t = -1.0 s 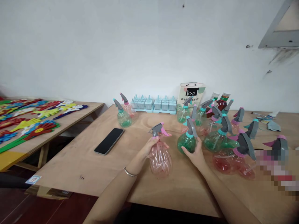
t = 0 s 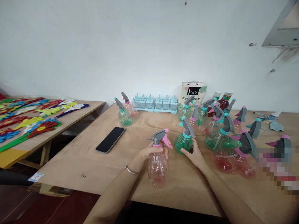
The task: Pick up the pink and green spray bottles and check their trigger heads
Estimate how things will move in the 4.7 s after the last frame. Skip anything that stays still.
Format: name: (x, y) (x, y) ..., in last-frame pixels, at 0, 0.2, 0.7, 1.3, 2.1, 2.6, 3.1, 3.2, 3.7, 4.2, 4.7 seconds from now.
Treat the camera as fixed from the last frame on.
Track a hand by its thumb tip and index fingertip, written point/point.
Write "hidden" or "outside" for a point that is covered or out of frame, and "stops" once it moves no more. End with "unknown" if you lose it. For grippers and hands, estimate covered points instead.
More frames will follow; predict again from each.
pink spray bottle: (158, 163) (157, 160) (157, 159) (158, 155) (145, 123) (144, 115) (143, 107) stops
green spray bottle: (185, 141) (184, 141) (184, 141) (184, 141) (184, 141) (183, 141) (183, 142) (182, 141) (168, 142) (160, 148) (158, 159)
pink spray bottle: (194, 121) (194, 121) (194, 121) (194, 121) (194, 121) (194, 121) (194, 121) (194, 121) (194, 121) (189, 125) (185, 140)
left hand: (162, 151)/(170, 146) (160, 145)/(167, 141) (158, 143)/(163, 140) (160, 144)/(165, 137) (152, 128)/(140, 118) unknown
right hand: (181, 148)/(188, 137) (181, 149)/(187, 138) (181, 148)/(188, 137) (181, 148)/(187, 137) (181, 149)/(186, 138) (180, 150)/(185, 137) (180, 150)/(185, 137) (179, 150)/(185, 137) (186, 145)/(188, 133) (181, 130)/(193, 123) (181, 149)/(186, 135)

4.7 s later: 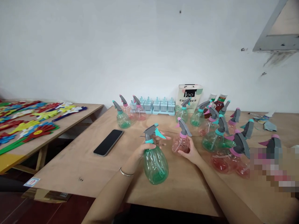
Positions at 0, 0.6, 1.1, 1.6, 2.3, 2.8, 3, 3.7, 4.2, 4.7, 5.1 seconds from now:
green spray bottle: (155, 161) (165, 163) (165, 161) (162, 156) (147, 134) (139, 127) (137, 123) (137, 119) stops
pink spray bottle: (181, 141) (183, 141) (181, 141) (181, 141) (181, 141) (181, 141) (181, 141) (179, 141) (167, 144) (162, 147) (162, 159)
left hand: (156, 147)/(163, 135) (171, 151)/(176, 145) (169, 146)/(170, 141) (165, 140)/(166, 137) (150, 126)/(144, 118) (144, 128)/(133, 120) (143, 128)/(132, 122) (147, 125)/(138, 118) (174, 139)/(168, 123) (168, 142)/(169, 133) (166, 147)/(175, 143)
right hand: (178, 150)/(184, 136) (178, 149)/(183, 135) (178, 149)/(183, 135) (178, 149)/(183, 135) (178, 149)/(183, 135) (178, 149)/(184, 134) (177, 149)/(183, 134) (175, 151)/(182, 134) (175, 149)/(173, 138) (176, 119)/(189, 116) (175, 120)/(188, 116)

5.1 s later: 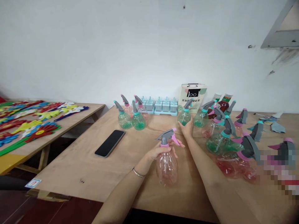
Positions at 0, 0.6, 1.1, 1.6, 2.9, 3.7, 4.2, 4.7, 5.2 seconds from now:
pink spray bottle: (166, 163) (171, 165) (173, 167) (171, 167) (131, 133) (127, 129) stops
green spray bottle: (185, 115) (189, 138) (188, 137) (188, 138) (187, 138) (185, 139) (174, 152) (172, 152) (168, 152)
pink spray bottle: (231, 164) (231, 164) (231, 164) (231, 164) (231, 164) (231, 164) (231, 164) (231, 164) (215, 155)
left hand: (170, 149)/(179, 145) (166, 139)/(171, 144) (168, 142)/(172, 145) (167, 141)/(172, 141) (133, 122)/(125, 117) (135, 125)/(118, 121) (184, 155)/(169, 124) (177, 149)/(172, 129) (174, 147)/(172, 129)
right hand: (178, 120)/(191, 117) (184, 146)/(194, 135) (183, 146)/(192, 134) (182, 146)/(192, 134) (182, 147)/(191, 134) (181, 148)/(190, 134) (173, 166)/(175, 142) (230, 146)/(257, 138) (216, 146)/(229, 141)

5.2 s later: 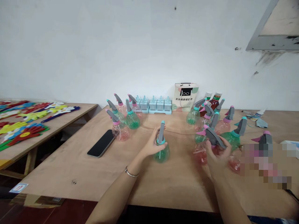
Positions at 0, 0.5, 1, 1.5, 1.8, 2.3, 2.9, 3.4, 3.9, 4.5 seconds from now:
green spray bottle: (161, 149) (160, 160) (165, 160) (165, 161) (164, 160) (164, 160) (143, 148) (112, 145) (111, 142) (111, 142)
pink spray bottle: (206, 149) (184, 136) (183, 134) (183, 135) (183, 135) (183, 135) (182, 134) (182, 134) (182, 135) (171, 140)
left hand: (167, 144)/(165, 127) (162, 143)/(170, 136) (163, 139)/(166, 137) (166, 143)/(171, 138) (165, 141)/(169, 137) (168, 142)/(170, 140) (149, 136)/(145, 127) (113, 131)/(99, 127) (112, 140)/(92, 137) (178, 134)/(169, 119)
right hand: (206, 141)/(218, 136) (176, 141)/(186, 130) (176, 139)/(185, 129) (176, 140)/(185, 129) (176, 140)/(185, 129) (176, 140)/(185, 129) (176, 140)/(185, 129) (176, 140)/(185, 129) (176, 140)/(185, 129) (177, 145)/(174, 136)

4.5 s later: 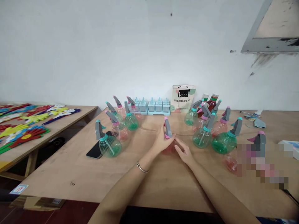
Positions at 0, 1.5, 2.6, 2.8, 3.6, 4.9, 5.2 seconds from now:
pink spray bottle: (169, 141) (162, 159) (161, 156) (160, 158) (148, 136) (147, 111) (146, 111)
green spray bottle: (203, 136) (186, 137) (185, 138) (184, 138) (185, 138) (180, 139) (177, 138)
left hand: (175, 134)/(166, 120) (162, 139)/(163, 138) (160, 137)/(161, 137) (160, 138)/(165, 135) (154, 129)/(145, 120) (149, 114)/(142, 110) (164, 124)/(160, 115)
right hand: (174, 145)/(172, 137) (183, 138)/(190, 130) (181, 138)/(188, 131) (181, 139)/(188, 131) (181, 138)/(188, 131) (178, 141)/(183, 132) (177, 142)/(181, 130)

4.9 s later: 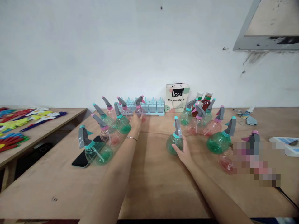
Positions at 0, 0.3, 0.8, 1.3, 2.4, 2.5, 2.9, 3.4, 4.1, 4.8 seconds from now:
green spray bottle: (175, 141) (171, 141) (152, 158) (147, 169) (150, 173) (151, 173) (152, 171) (154, 171) (137, 147) (139, 131)
pink spray bottle: (196, 124) (196, 124) (197, 125) (198, 124) (180, 138) stops
left hand: (143, 115)/(134, 112) (157, 126)/(153, 116) (161, 154)/(159, 130) (155, 157)/(161, 140) (154, 150)/(157, 145) (155, 150)/(157, 144) (153, 150)/(155, 146) (153, 150)/(155, 144) (143, 135)/(136, 125) (145, 136)/(136, 127)
right hand: (173, 144)/(177, 134) (171, 145)/(176, 132) (190, 132)/(201, 124) (190, 128)/(205, 123) (173, 147)/(183, 134) stops

